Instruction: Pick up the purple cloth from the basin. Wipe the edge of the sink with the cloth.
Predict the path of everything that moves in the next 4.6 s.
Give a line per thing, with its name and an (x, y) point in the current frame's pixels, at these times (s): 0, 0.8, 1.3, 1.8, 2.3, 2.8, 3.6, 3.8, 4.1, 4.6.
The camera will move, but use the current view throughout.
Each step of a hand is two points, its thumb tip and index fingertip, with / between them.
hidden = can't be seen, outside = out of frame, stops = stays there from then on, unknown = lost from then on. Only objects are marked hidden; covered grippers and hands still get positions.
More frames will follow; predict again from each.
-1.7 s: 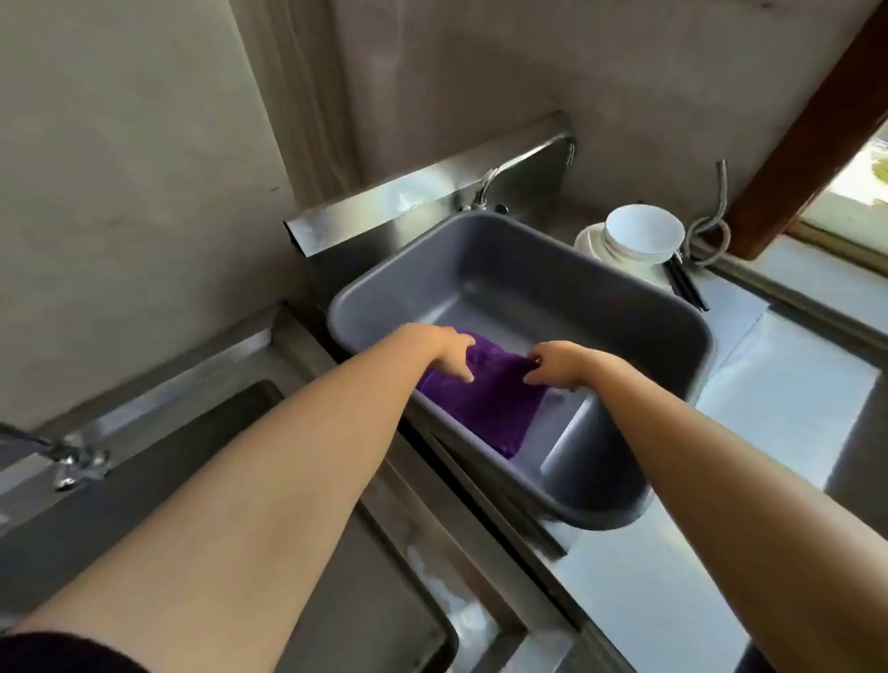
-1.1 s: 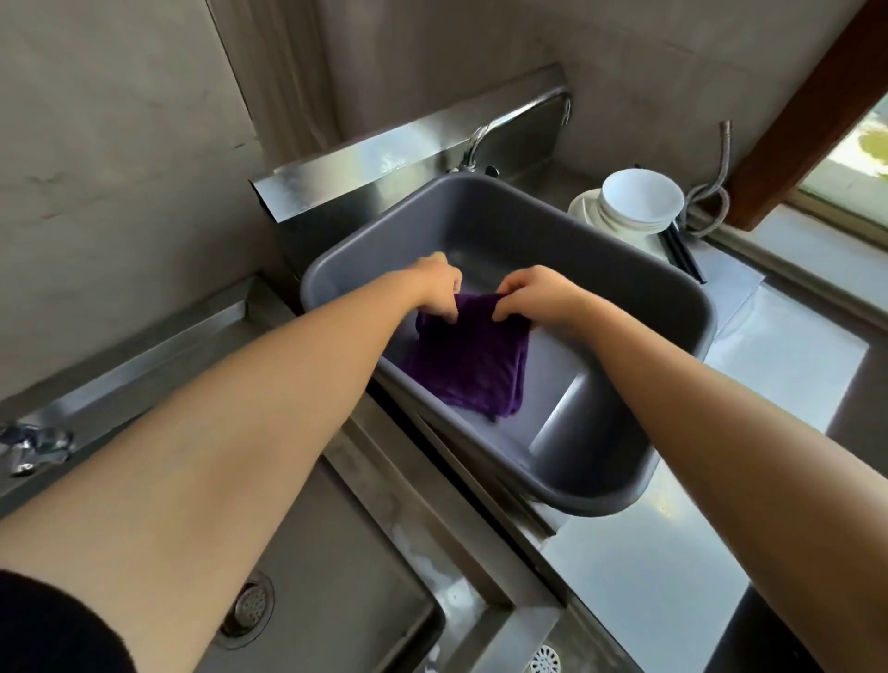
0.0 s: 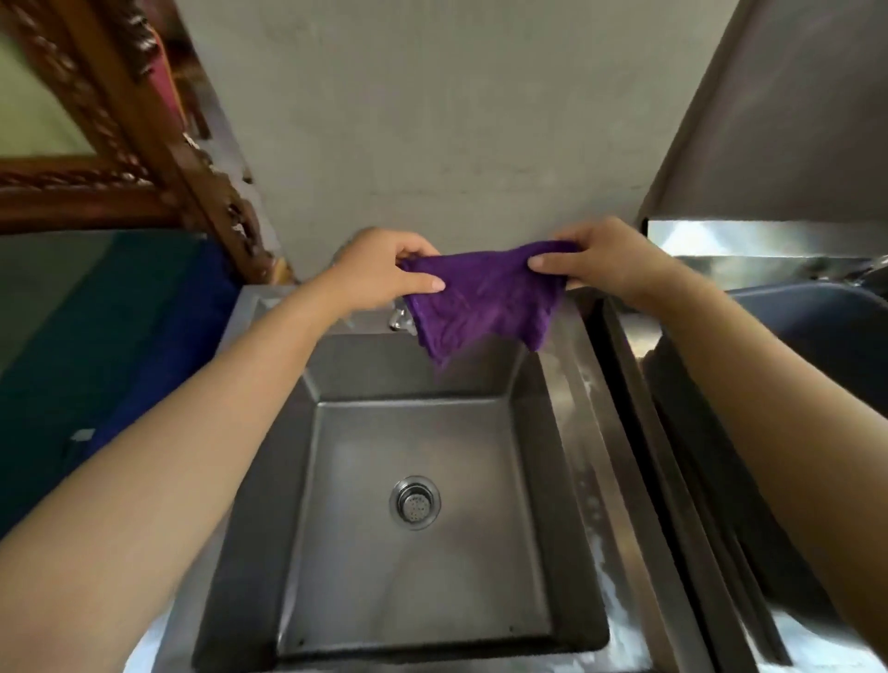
purple cloth: (486, 296) (274, 444) (242, 408) (265, 356) (280, 335) (359, 314) (357, 289) (327, 291) (273, 298) (236, 335)
left hand: (444, 288)/(445, 268) (225, 443)/(230, 421) (203, 428)/(202, 404) (203, 419)/(206, 392) (235, 369)/(229, 351) (235, 375)/(223, 351) (239, 374)/(225, 352) (238, 373)/(224, 353) (239, 374)/(223, 352) (214, 414)/(212, 386)
right hand: (530, 262)/(528, 267) (288, 413)/(281, 415) (233, 422)/(233, 409) (251, 375)/(258, 355) (278, 344)/(270, 332) (358, 311)/(368, 296) (343, 295)/(355, 281) (318, 298)/(323, 284) (259, 296)/(259, 288) (226, 341)/(218, 335)

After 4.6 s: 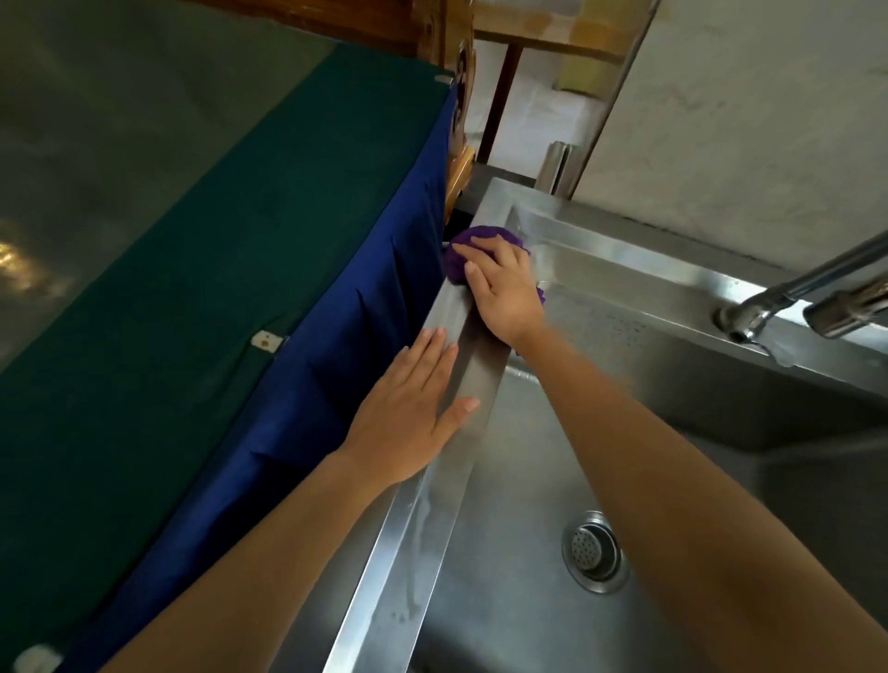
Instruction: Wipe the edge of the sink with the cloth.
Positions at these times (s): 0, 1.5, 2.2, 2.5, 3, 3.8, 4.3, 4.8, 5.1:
purple cloth: (487, 255) outside outside outside outside outside outside outside outside
left hand: (473, 397)/(453, 332) outside outside outside outside outside outside outside outside
right hand: (474, 260)/(458, 244) outside/(301, 652) outside outside outside outside outside outside outside

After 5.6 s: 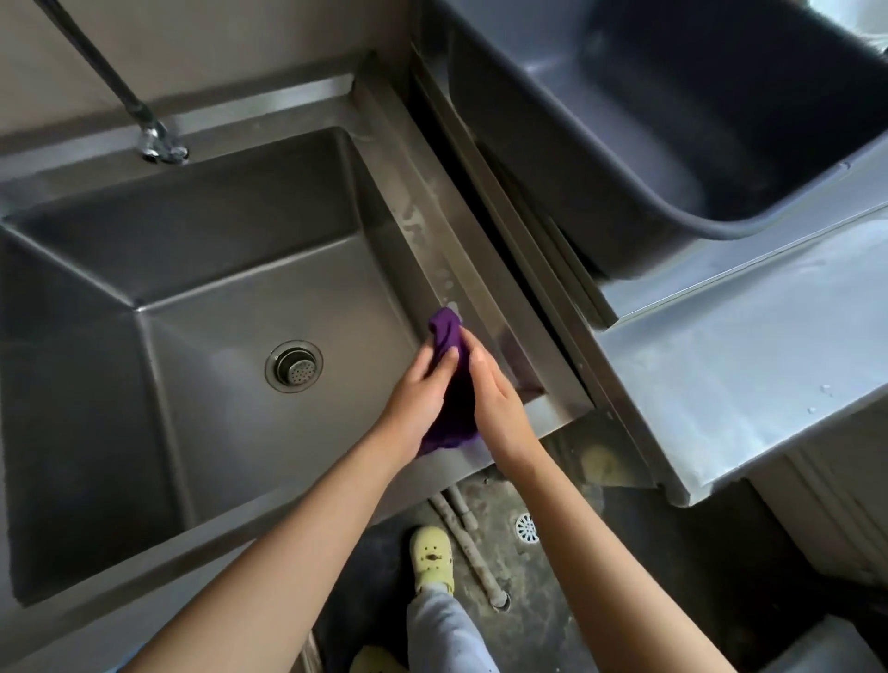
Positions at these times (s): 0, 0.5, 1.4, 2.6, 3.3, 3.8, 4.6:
purple cloth: (450, 384) (481, 363) (458, 425) (459, 295) (421, 226) (389, 170) (422, 151)
left hand: (460, 348)/(463, 330) (489, 398)/(502, 367) (465, 455)/(465, 411) (463, 327)/(464, 314) (416, 230)/(419, 219) (384, 168)/(386, 162) (420, 161)/(425, 160)
right hand: (469, 352)/(451, 331) (528, 335)/(518, 313) (491, 440)/(485, 422) (478, 303)/(486, 270) (448, 256)/(461, 220) (434, 228)/(447, 196) (434, 228)/(445, 200)

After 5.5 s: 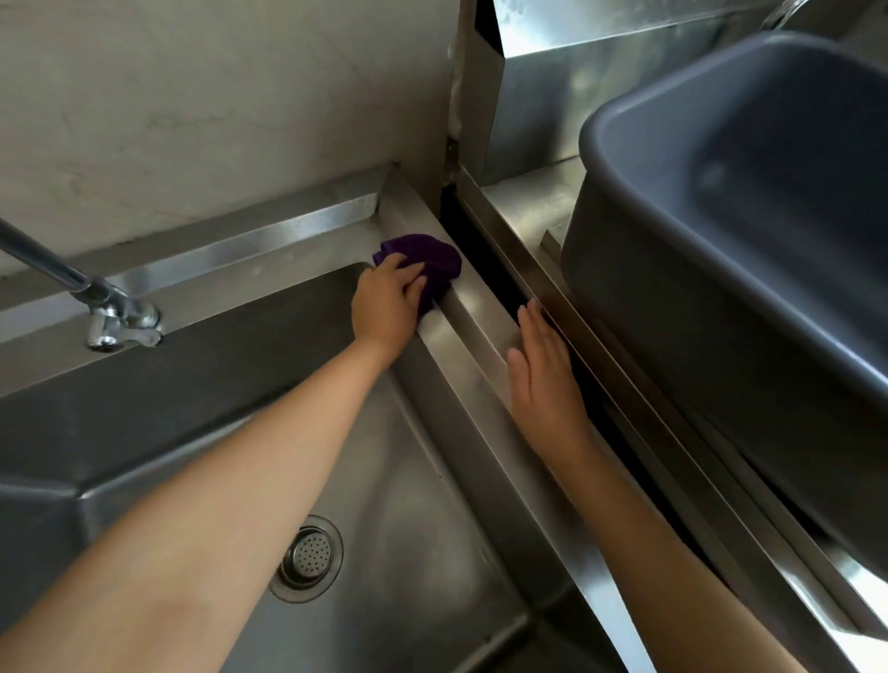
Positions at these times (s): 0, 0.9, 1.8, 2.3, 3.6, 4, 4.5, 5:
purple cloth: (420, 268) (486, 309) (402, 256) (378, 266) (360, 268) (346, 233) (409, 323) (355, 258)
left hand: (417, 274)/(419, 259) (473, 331)/(484, 318) (400, 267)/(401, 256) (366, 255)/(374, 232) (266, 256)/(227, 219) stops
right hand: (510, 346)/(521, 302) (514, 380)/(527, 333) (454, 329)/(477, 275) (382, 289)/(388, 224) (363, 258)/(367, 243) (353, 226)/(348, 197) (407, 336)/(410, 295) (350, 241)/(356, 224)

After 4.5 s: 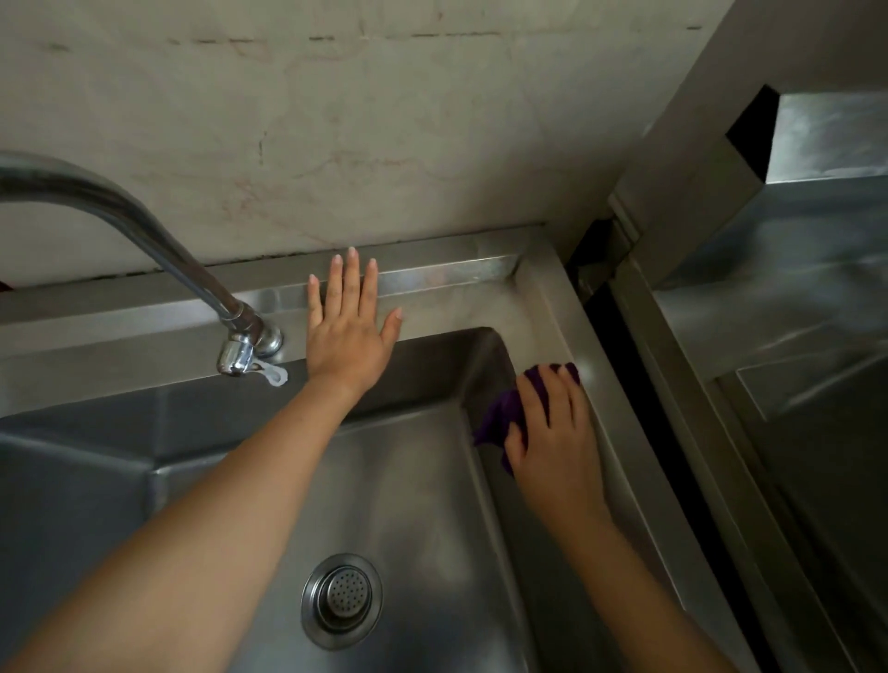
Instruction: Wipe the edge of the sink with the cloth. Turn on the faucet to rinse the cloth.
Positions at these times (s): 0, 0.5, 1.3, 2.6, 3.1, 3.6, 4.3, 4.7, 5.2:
purple cloth: (522, 409) (475, 317) (536, 390) (209, 504) (188, 514) (182, 517) (185, 510) (195, 502) (200, 500)
small chrome faucet handle: (268, 372) (268, 372) (268, 372) (236, 367) (247, 366) (248, 368) (255, 362) stops
left hand: (396, 309)/(365, 261) (396, 308)/(363, 256) (391, 307)/(360, 258) (162, 472)/(202, 446) (126, 488)/(177, 465) (117, 495)/(168, 469) (117, 491)/(170, 464) (125, 488)/(176, 459) (159, 484)/(182, 448)
right hand: (516, 423)/(530, 379) (478, 301)/(485, 281) (540, 392)/(551, 358) (204, 331)/(235, 384) (205, 342)/(234, 358) (204, 345)/(229, 356) (215, 348)/(235, 349) (212, 345)/(231, 354) (200, 465)/(227, 437)

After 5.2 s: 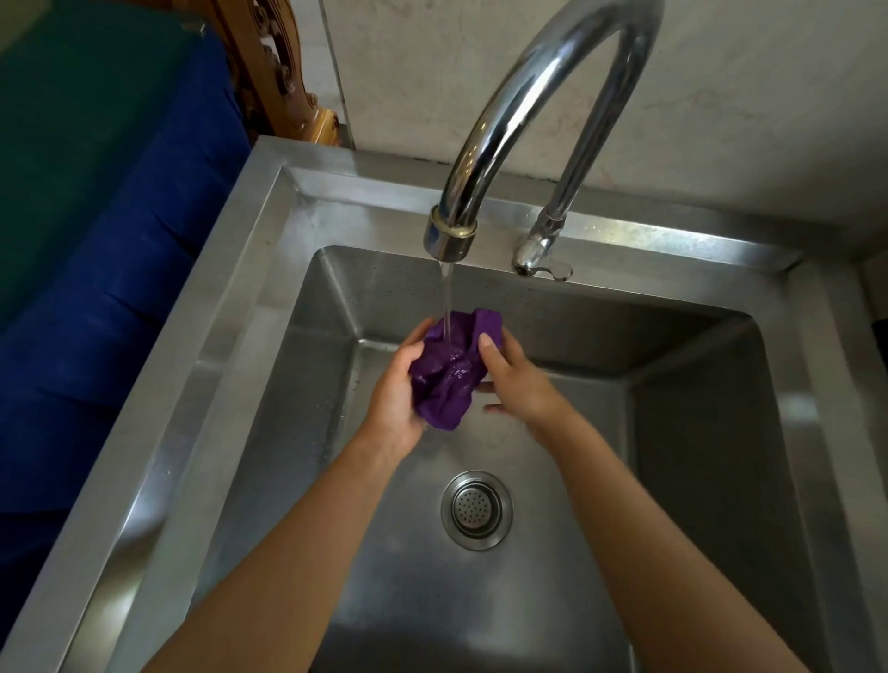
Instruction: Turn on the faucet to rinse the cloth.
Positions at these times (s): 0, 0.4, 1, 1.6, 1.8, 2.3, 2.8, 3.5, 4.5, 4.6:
purple cloth: (452, 368) (447, 378) (446, 357) (453, 381) (461, 367) (449, 385) (459, 379) (457, 377) (444, 400) (447, 401)
left hand: (429, 342)/(442, 322) (432, 321)/(457, 361) (418, 329)/(435, 334) (433, 333)/(435, 340) (427, 341)/(433, 341) (426, 313)/(439, 344) (432, 302)/(452, 344) (469, 325)/(467, 332) (442, 345)/(454, 374) (453, 352)/(453, 374)
right hand: (477, 338)/(483, 326) (430, 339)/(443, 354) (442, 339)/(454, 322) (454, 377)/(464, 357) (489, 359)/(486, 351) (449, 335)/(458, 356) (475, 301)/(467, 335) (512, 280)/(486, 299) (437, 304)/(445, 332) (450, 295)/(453, 329)

